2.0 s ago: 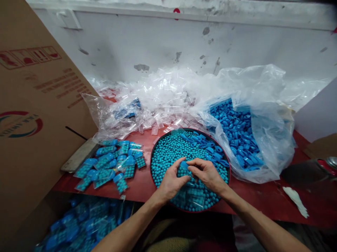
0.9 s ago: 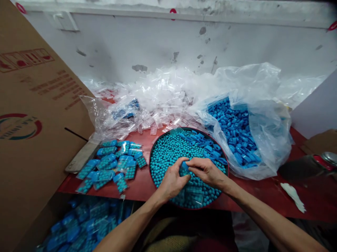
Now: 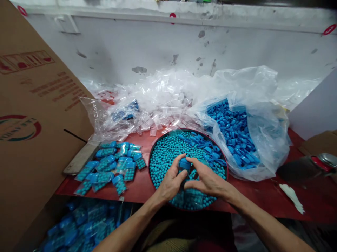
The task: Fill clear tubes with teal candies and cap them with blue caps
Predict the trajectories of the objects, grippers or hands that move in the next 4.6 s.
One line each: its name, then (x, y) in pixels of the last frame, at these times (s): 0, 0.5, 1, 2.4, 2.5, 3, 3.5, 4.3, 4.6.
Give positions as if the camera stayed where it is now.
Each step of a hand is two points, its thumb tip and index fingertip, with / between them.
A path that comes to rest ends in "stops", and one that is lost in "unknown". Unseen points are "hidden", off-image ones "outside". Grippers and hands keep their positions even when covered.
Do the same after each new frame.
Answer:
clear tube of teal candies: (184, 174) (185, 177) (148, 155) hidden hidden hidden hidden hidden hidden
blue cap: (185, 164) (182, 165) (153, 152) hidden hidden hidden hidden hidden hidden
clear tube of teal candies: hidden hidden hidden (189, 153) (194, 153) (190, 153) (190, 150) (185, 153) (174, 155)
left hand: (186, 170)/(184, 155) (187, 169)/(185, 163) (156, 153)/(155, 147) (195, 156)/(191, 156) (201, 153)/(198, 154) (193, 149)/(193, 150) (196, 149)/(195, 150) (184, 148)/(189, 146) (174, 151)/(177, 148)
right hand: (185, 184)/(182, 160) (182, 184)/(183, 161) (206, 162)/(202, 157) (214, 155)/(210, 154) (213, 154)/(210, 153) (205, 152)/(203, 149) (209, 151)/(207, 150) (196, 157)/(193, 158) (191, 149)/(188, 149)

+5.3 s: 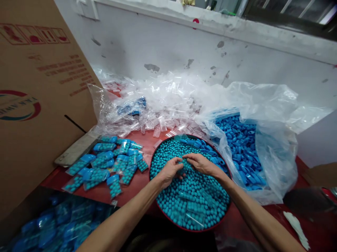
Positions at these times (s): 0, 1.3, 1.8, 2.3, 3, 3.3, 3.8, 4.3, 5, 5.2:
clear tube of teal candies: (182, 167) (181, 170) (183, 172) (184, 176) (192, 178) (189, 181) (133, 155) (130, 157) stops
blue cap: (185, 160) (184, 162) (185, 164) (187, 168) (190, 165) (188, 170) (138, 149) (135, 151) stops
clear tube of teal candies: hidden hidden hidden hidden hidden hidden hidden (207, 175) (190, 164) (180, 160)
left hand: (186, 165)/(185, 162) (185, 165)/(184, 160) (190, 169)/(188, 160) (192, 173)/(190, 166) (199, 171)/(197, 166) (197, 172)/(196, 170) (147, 153)/(144, 144) (207, 183)/(208, 177) (196, 161)/(192, 159) (187, 157)/(184, 154)
right hand: (187, 159)/(181, 160) (190, 165)/(185, 159) (192, 167)/(188, 166) (198, 172)/(193, 164) (189, 190)/(190, 163) (185, 191)/(187, 166) (224, 186)/(221, 183) (212, 177)/(210, 180) (213, 187)/(212, 182) (199, 184)/(196, 186)

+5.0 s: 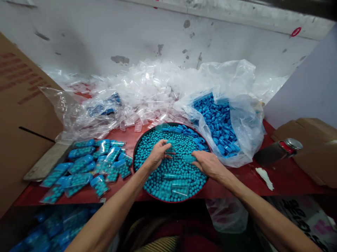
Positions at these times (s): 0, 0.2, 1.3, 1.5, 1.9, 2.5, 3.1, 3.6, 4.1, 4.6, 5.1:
clear tube of teal candies: (168, 149) (159, 147) (167, 154) (168, 155) (170, 157) (173, 161) (174, 163) (175, 161) (170, 159) (172, 156) (174, 160)
blue cap: hidden hidden (183, 146) (175, 146) (172, 150) (175, 154) (175, 154) (173, 150) (170, 149) (172, 147) (172, 150)
left hand: (173, 145)/(170, 144) (165, 143)/(162, 142) (170, 151)/(170, 148) (171, 153)/(173, 149) (172, 157)/(171, 144) (176, 159)/(177, 148) (177, 158)/(177, 151) (178, 154)/(177, 146) (173, 150)/(172, 145) (174, 151)/(171, 140) (176, 151)/(174, 146)
right hand: (193, 164)/(192, 160) (180, 165)/(179, 167) (183, 148)/(182, 144) (180, 145)/(180, 151) (177, 151)/(181, 157) (180, 155)/(184, 161) (179, 155)/(178, 153) (172, 167)/(174, 150) (176, 159)/(171, 148) (173, 153)/(171, 142) (170, 166)/(170, 145)

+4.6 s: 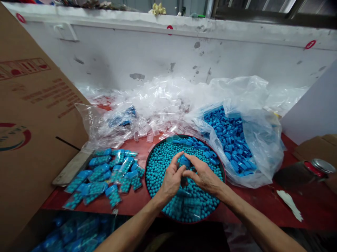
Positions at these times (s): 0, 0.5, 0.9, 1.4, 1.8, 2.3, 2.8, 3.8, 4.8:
clear tube of teal candies: (184, 170) (186, 174) (176, 167) (129, 146) stops
blue cap: (184, 161) (184, 164) (177, 158) (128, 142) stops
clear tube of teal candies: hidden hidden hidden (187, 180) (181, 169) (181, 166) (173, 160) (177, 167) (174, 167)
left hand: (188, 166)/(184, 154) (189, 167)/(187, 161) (179, 160)/(178, 155) (152, 161)/(154, 153) (186, 171)/(188, 164) (181, 169)/(181, 161) (170, 158)/(172, 153) (178, 167)/(179, 164) (177, 166)/(177, 162)
right hand: (186, 168)/(184, 156) (182, 181)/(183, 159) (180, 175)/(178, 152) (186, 186)/(183, 180) (184, 168)/(181, 169) (187, 172)/(184, 165) (179, 172)/(175, 161) (185, 169)/(187, 169) (190, 153)/(190, 155)

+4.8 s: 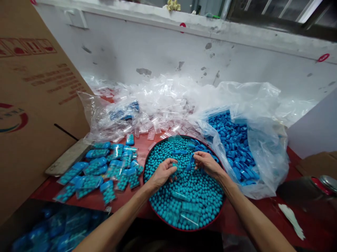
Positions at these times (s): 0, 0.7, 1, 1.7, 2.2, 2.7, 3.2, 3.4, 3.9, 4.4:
clear tube of teal candies: (175, 168) (178, 172) (179, 174) (181, 178) (183, 179) (186, 180) (184, 178) (184, 178) (185, 178) (187, 180)
blue cap: (192, 160) (181, 165) (182, 167) (183, 171) (185, 171) (187, 173) (187, 170) (186, 170) (188, 170) (189, 173)
left hand: (178, 167)/(178, 163) (183, 174)/(180, 159) (184, 175)/(182, 158) (187, 183)/(184, 162) (189, 183)/(185, 162) (191, 186)/(188, 165) (190, 185)/(185, 163) (189, 184)/(185, 163) (190, 182)/(188, 163) (192, 185)/(190, 165)
right hand: (193, 156)/(193, 157) (186, 167)/(180, 164) (187, 167)/(183, 166) (188, 171)/(184, 169) (191, 171)/(187, 173) (192, 172)/(192, 177) (193, 171)/(193, 178) (192, 172)/(188, 166) (194, 172)/(188, 169) (194, 176)/(189, 179)

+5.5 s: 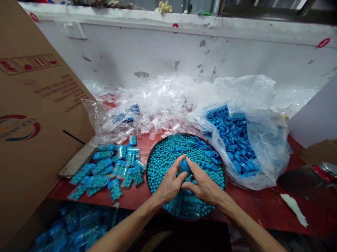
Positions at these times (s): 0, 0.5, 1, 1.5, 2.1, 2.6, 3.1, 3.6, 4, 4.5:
clear tube of teal candies: (185, 175) (184, 180) (184, 182) (182, 175) (131, 162) (123, 173) stops
blue cap: (185, 165) (182, 167) (180, 168) (179, 164) (135, 156) (129, 165) stops
clear tube of teal candies: hidden hidden hidden hidden (185, 189) (192, 197) (187, 174) (177, 169) (172, 166) (175, 168)
blue cap: hidden hidden hidden hidden (181, 150) (181, 150) (181, 150) (181, 150) (178, 152) (178, 161)
left hand: (187, 173)/(185, 157) (188, 169)/(189, 166) (187, 170)/(186, 169) (186, 169)/(182, 161) (138, 159)/(135, 151) (191, 200)/(192, 192) (187, 176)/(189, 174) (180, 163)/(181, 161) (177, 163)/(175, 161) (179, 165)/(179, 161)
right hand: (184, 183)/(185, 159) (179, 193)/(181, 163) (180, 189)/(178, 165) (180, 188)/(180, 160) (209, 183)/(203, 178) (200, 200)/(194, 193) (198, 170)/(193, 171) (199, 178)/(198, 180) (183, 153)/(182, 152) (184, 165)/(179, 157)

